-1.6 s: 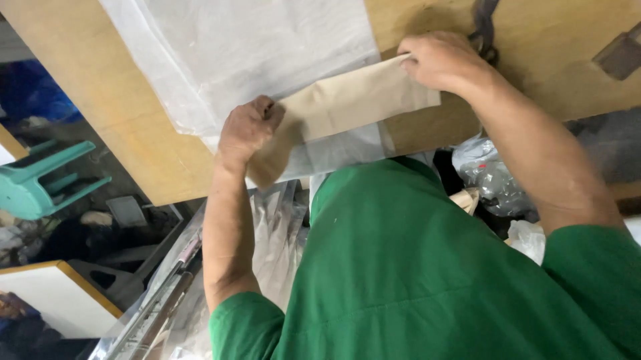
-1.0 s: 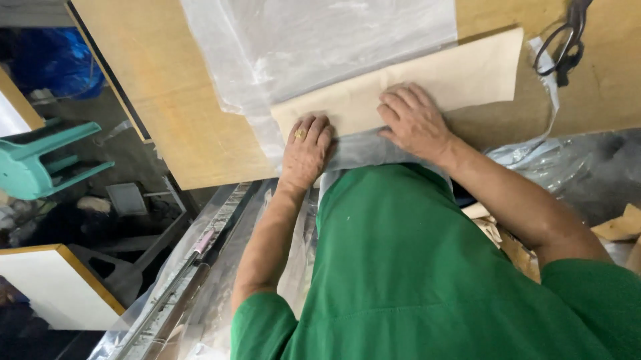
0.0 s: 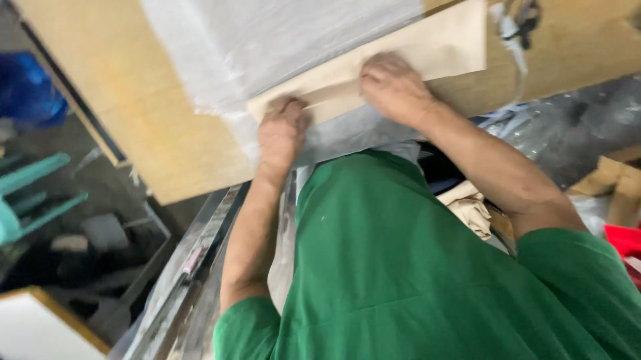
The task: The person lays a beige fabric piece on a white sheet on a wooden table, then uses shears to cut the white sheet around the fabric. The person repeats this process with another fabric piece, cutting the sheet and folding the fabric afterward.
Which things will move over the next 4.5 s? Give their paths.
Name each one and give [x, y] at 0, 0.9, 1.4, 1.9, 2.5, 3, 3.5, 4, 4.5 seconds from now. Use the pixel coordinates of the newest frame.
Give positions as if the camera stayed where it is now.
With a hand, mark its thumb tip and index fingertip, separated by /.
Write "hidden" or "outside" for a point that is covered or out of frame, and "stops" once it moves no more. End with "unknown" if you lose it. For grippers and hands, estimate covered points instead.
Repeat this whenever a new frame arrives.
beige fabric piece: [366, 68] [389, 75] [331, 17] [322, 25] [280, 24] [273, 33] [280, 22] [312, 7] [316, 2]
left hand: [306, 114]/[306, 105] [226, 125]/[224, 123] [144, 10]/[145, 18] [164, 22]/[167, 25] [148, 14]/[150, 29] [143, 8]/[145, 21] [146, 11]/[146, 25] [145, 20]/[148, 26] [144, 9]/[139, 18]
right hand: [364, 89]/[366, 84] [512, 15]/outside unknown

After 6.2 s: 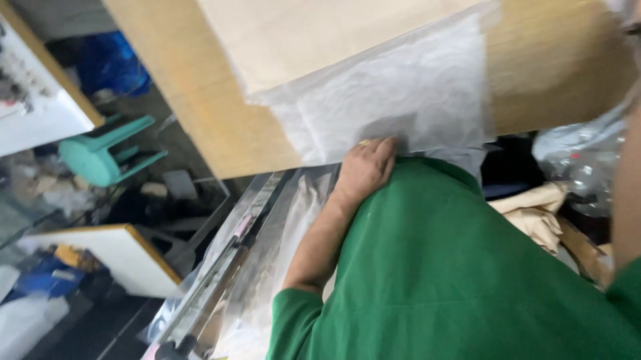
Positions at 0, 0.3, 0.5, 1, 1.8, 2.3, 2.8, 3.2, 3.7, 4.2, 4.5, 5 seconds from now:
black-handled metal shears: hidden hidden [390, 127] [262, 144] [222, 146] [166, 132] [204, 130] [212, 128] [238, 122] [269, 111] [290, 109] [323, 97]
left hand: [395, 154]/[397, 139] [377, 157]/[385, 146] [344, 171]/[356, 165] [271, 177]/[271, 170] [211, 173]/[213, 157] [150, 155]/[145, 148] [183, 148]/[196, 139] [184, 143]/[194, 146] [206, 139]/[212, 142] [227, 136]/[237, 131] [247, 132]/[251, 126] [275, 120]/[278, 113]

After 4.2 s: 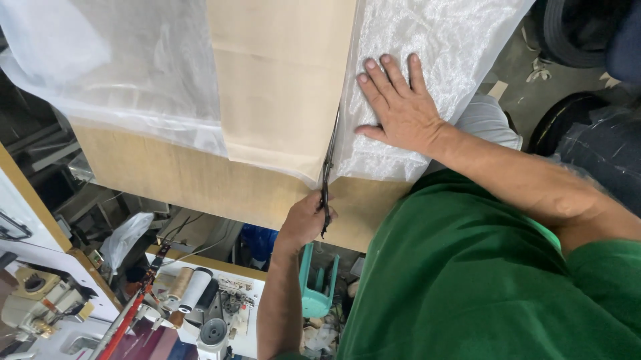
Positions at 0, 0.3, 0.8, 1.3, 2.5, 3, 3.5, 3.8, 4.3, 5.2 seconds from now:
black-handled metal shears: [327, 163] [333, 146] [337, 112] [343, 71] outside [354, 149] [259, 222] [224, 209] [218, 187] [212, 168]
narrow sheer white sheet piece: hidden hidden hidden [448, 49] outside hidden hidden hidden hidden hidden
left hand: [330, 211]/[335, 200] [338, 194]/[339, 186] [345, 163]/[345, 155] [350, 128]/[350, 123] [371, 75]/[373, 64] [381, 193]/[382, 178] [275, 253]/[276, 253] [236, 242]/[224, 243] [218, 229]/[225, 223] [221, 208]/[223, 207]
right hand: [352, 134]/[360, 75] [354, 132]/[360, 74] [354, 131]/[360, 72] [353, 131]/[360, 73] [395, 63]/outside unknown

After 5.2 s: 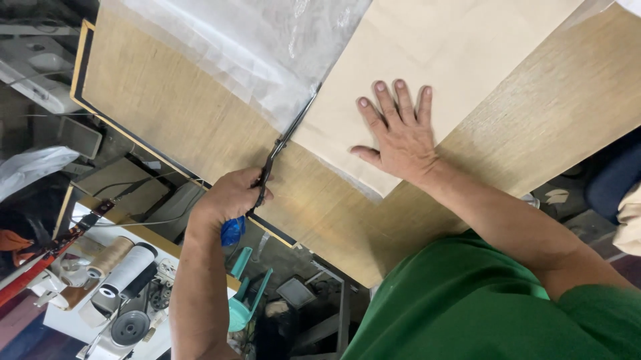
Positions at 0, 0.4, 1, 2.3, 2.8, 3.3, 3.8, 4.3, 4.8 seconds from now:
black-handled metal shears: [279, 145] [295, 126] [322, 86] outside outside outside [300, 194] [302, 193] [329, 200]
large sheer white sheet: [260, 45] [260, 45] [260, 45] outside outside outside outside outside [458, 21]
left hand: [275, 194]/[268, 192] [291, 179]/[283, 177] [319, 144]/[307, 142] [372, 54]/[367, 54] [388, 8]/[394, 14] [392, 4]/outside [332, 220]/[325, 221] [350, 199]/[298, 200] [444, 109]/[477, 31]
right hand: [351, 149]/[358, 99] [359, 140]/[361, 96] [378, 101]/[375, 75] outside outside outside outside outside outside

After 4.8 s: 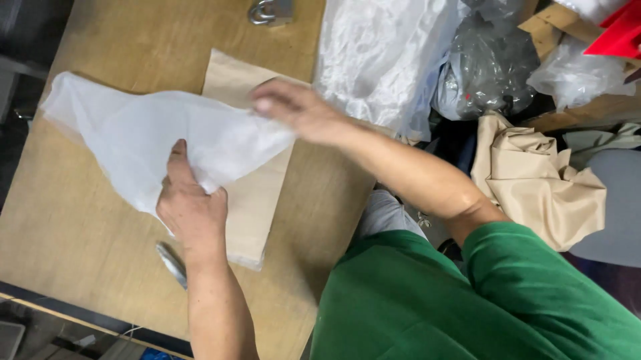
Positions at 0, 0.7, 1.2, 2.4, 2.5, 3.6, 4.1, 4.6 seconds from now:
beige fabric piece: [250, 165] [250, 165] [250, 165] [250, 165] [250, 165] hidden [229, 174] [229, 174]
black-handled metal shears: [174, 266] [174, 266] [174, 266] [174, 266] [194, 274] [256, 341] [273, 297] [272, 288]
large sheer white sheet: [170, 140] [316, 7] [355, 50] [383, 68] stops
narrow sheer white sheet piece: [381, 55] [389, 93] outside [392, 62] [392, 62] hidden hidden hidden
left hand: [195, 180]/[174, 142] outside [475, 83]/[449, 48] [247, 262]/[227, 261] [228, 276]/[215, 280] outside [298, 329]/[300, 315] [299, 319]/[304, 303]
right hand: [263, 99]/[257, 89] [426, 54]/[426, 72] [448, 64]/[434, 73] [403, 57]/[408, 50] [310, 141]/[304, 108] unknown

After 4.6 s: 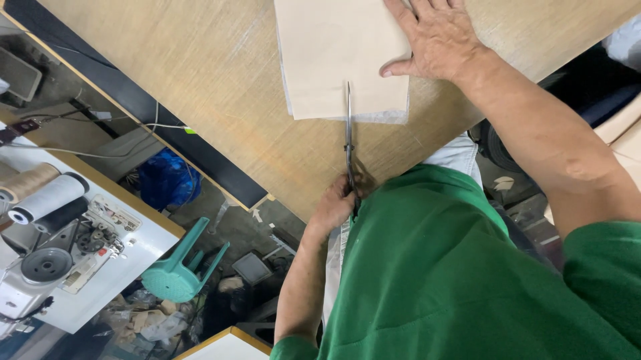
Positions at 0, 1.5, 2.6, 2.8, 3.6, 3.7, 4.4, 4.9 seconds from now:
black-handled metal shears: [349, 148] [345, 85] [346, 42] [346, 41] outside outside outside outside
left hand: [357, 192]/[365, 179] [356, 135]/[360, 127] [365, 95]/[363, 98] [366, 93]/[364, 95] [364, 58]/[363, 60] [364, 57]/[363, 59] [357, 11]/[360, 9] outside
right hand: [382, 77]/outside [378, 75]/outside [354, 130]/[346, 104] [332, 126]/[325, 85] [338, 129]/[342, 99] [339, 130]/[344, 98] [339, 132]/[324, 97] [342, 137]/[326, 102]

